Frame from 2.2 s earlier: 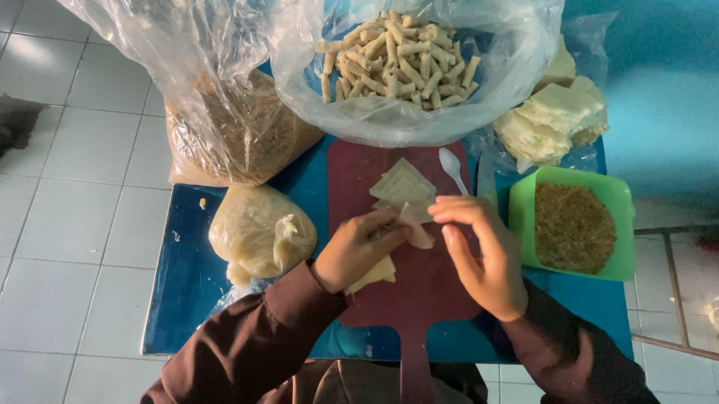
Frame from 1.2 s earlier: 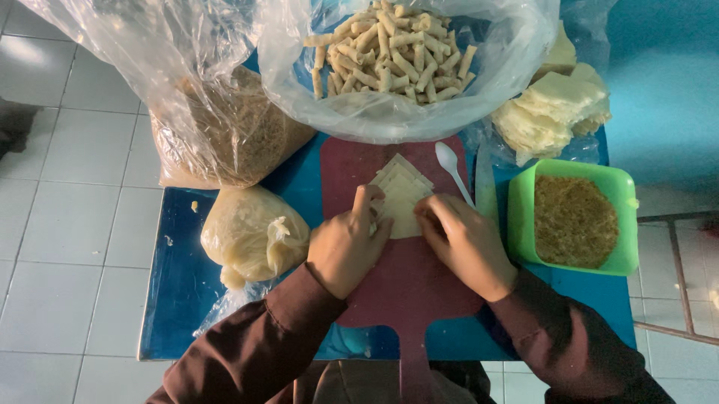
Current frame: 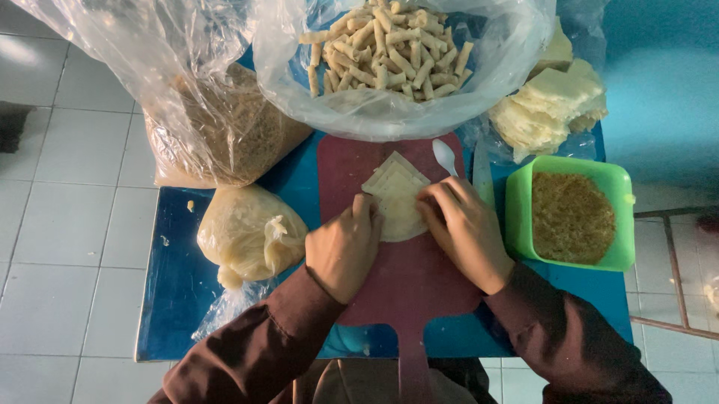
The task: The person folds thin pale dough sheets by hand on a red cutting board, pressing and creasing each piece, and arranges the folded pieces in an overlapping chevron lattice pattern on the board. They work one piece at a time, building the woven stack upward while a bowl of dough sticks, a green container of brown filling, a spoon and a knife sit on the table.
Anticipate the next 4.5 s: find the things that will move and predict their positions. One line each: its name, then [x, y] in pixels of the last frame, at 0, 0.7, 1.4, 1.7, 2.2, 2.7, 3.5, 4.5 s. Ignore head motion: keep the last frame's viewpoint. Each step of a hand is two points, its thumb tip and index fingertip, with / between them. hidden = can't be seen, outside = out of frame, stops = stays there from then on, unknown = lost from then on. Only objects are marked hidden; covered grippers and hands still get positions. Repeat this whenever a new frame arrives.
small stack of pale dough sheets: hidden hidden [388, 234] [414, 217] [418, 206] [418, 207] [379, 269] hidden
thin pale dough sheet: hidden hidden hidden hidden hidden hidden [418, 213] [402, 224]
left hand: [382, 218]/[367, 212] [378, 207]/[366, 209] [391, 213]/[390, 188] [400, 221]/[405, 196] [402, 222]/[408, 197] [407, 230]/[409, 195] [404, 219]/[424, 219] [394, 229]/[389, 199]
right hand: [419, 208]/[426, 199] [414, 202]/[423, 195] [403, 241]/[406, 207] [430, 214]/[432, 192] [422, 235]/[427, 217] [432, 224]/[429, 217] [438, 232]/[437, 224] [423, 229]/[427, 216]

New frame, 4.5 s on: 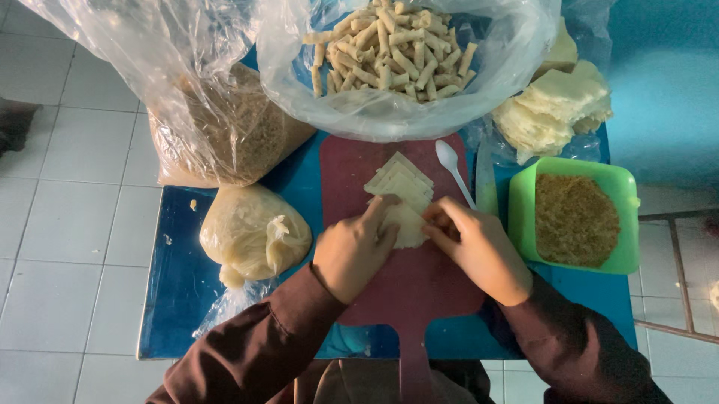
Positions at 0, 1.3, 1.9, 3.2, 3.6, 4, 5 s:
small stack of pale dough sheets: hidden hidden [390, 251] [419, 214] [415, 217] [420, 229] [377, 291]
thin pale dough sheet: hidden hidden hidden hidden hidden [443, 218] [417, 256]
left hand: [396, 229]/[392, 200] [386, 226]/[379, 205] [399, 234]/[398, 195] [407, 236]/[416, 206] [412, 232]/[416, 212] [409, 235]/[411, 217] [412, 253]/[422, 228]
right hand: [426, 230]/[430, 217] [431, 226]/[433, 209] [411, 271]/[408, 221] [436, 229]/[435, 221] [431, 235]/[433, 224] [454, 212]/[449, 215] [429, 250]/[427, 240]

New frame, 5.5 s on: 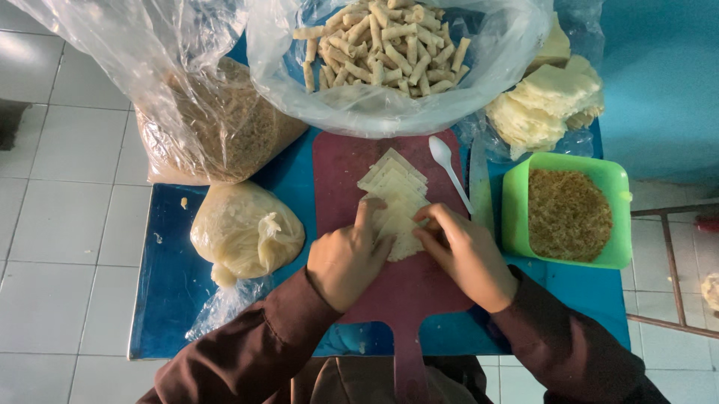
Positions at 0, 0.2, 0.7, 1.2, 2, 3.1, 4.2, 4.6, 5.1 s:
small stack of pale dough sheets: hidden hidden hidden [423, 222] [423, 220] [366, 258] hidden hidden hidden
thin pale dough sheet: hidden hidden hidden hidden hidden [468, 211] [402, 242] stops
left hand: [391, 238]/[377, 205] [390, 239]/[376, 204] [390, 235]/[363, 203] [398, 233]/[404, 206] [406, 244]/[410, 215] [363, 217]/[387, 221] [391, 246]/[379, 215] [389, 238]/[376, 216] [388, 246]/[377, 224]
right hand: [417, 235]/[422, 220] [417, 234]/[424, 219] [420, 233]/[422, 222] [427, 250]/[432, 238] [428, 247]/[438, 231] [496, 196]/[486, 188] [416, 245]/[425, 230] stops

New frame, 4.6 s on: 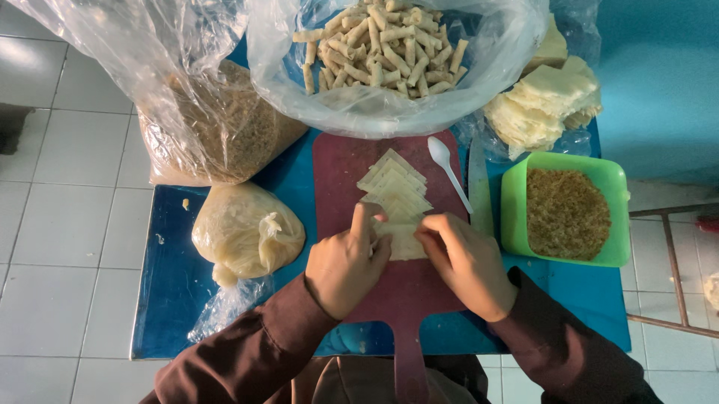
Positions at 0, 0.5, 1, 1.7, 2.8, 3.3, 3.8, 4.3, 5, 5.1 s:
small stack of pale dough sheets: hidden hidden [371, 243] [413, 236] [421, 220] [366, 274] [372, 291] [373, 276] [373, 254] [373, 251]
thin pale dough sheet: hidden hidden hidden hidden hidden [473, 214] [418, 251] [402, 253] [401, 257] [407, 270]
left hand: [389, 238]/[376, 216] [388, 246]/[377, 225] [397, 244]/[382, 220] [411, 246]/[416, 226] [413, 260]/[416, 217] [370, 223]/[398, 232] [405, 249]/[415, 234] [389, 254]/[375, 227] [397, 261]/[368, 229] [397, 264]/[384, 222]
right hand: [419, 239]/[425, 229] [415, 242]/[423, 233] [415, 250]/[415, 228] [435, 243]/[439, 233] [435, 250]/[434, 241] [511, 192]/[501, 194] [438, 249]/[426, 225] [418, 256]/[421, 236] [420, 255]/[430, 232] [419, 260]/[424, 235]

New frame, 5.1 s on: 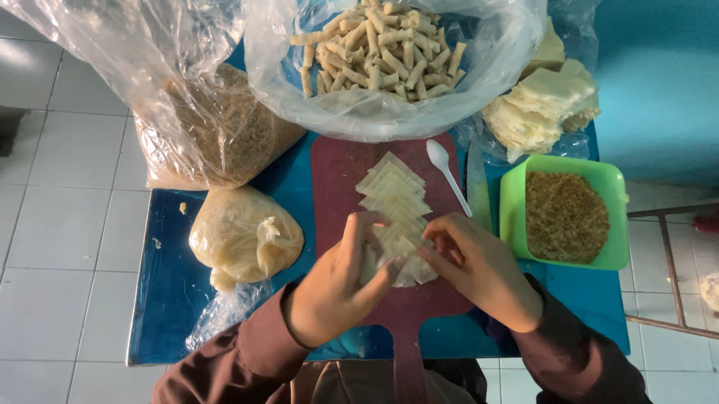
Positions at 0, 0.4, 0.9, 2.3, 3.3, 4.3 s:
small stack of pale dough sheets: [372, 254] [415, 255] [414, 250] [419, 259] [413, 250] [418, 238]
torn pale dough sheet: hidden hidden hidden [471, 255] [465, 244] [448, 252]
left hand: [396, 268]/[383, 225] [399, 265]/[406, 231] [409, 265]/[417, 243] [405, 250]/[416, 247] [398, 254]/[419, 228] [406, 258]/[422, 225]
right hand: [418, 263]/[423, 238] [437, 253]/[434, 242] [432, 248]/[432, 226] [450, 253]/[459, 245] [482, 234]/[489, 226] [457, 238]/[464, 226]

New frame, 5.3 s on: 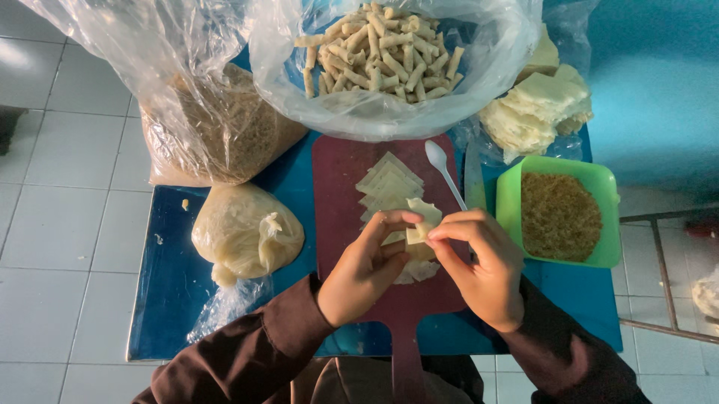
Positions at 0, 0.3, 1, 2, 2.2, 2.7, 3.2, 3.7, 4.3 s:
small stack of pale dough sheets: [422, 220] [419, 228] [398, 207] [411, 210] [411, 208] [412, 205] [412, 209] [409, 221] [354, 253]
left hand: [406, 260]/[418, 220] [403, 260]/[413, 214] [381, 215]/[379, 188] [394, 223]/[399, 198] [393, 224]/[404, 194] [395, 228]/[409, 190] [407, 240]/[409, 199] [409, 242]/[400, 210] [354, 206]/[368, 203]
right hand: [432, 239]/[438, 231] [431, 242]/[436, 235] [517, 208]/[522, 194] [516, 52]/[519, 48] [537, 58]/[539, 43] [420, 236]/[416, 221] [426, 229]/[426, 222] [431, 228]/[426, 225] [474, 190]/[462, 187]

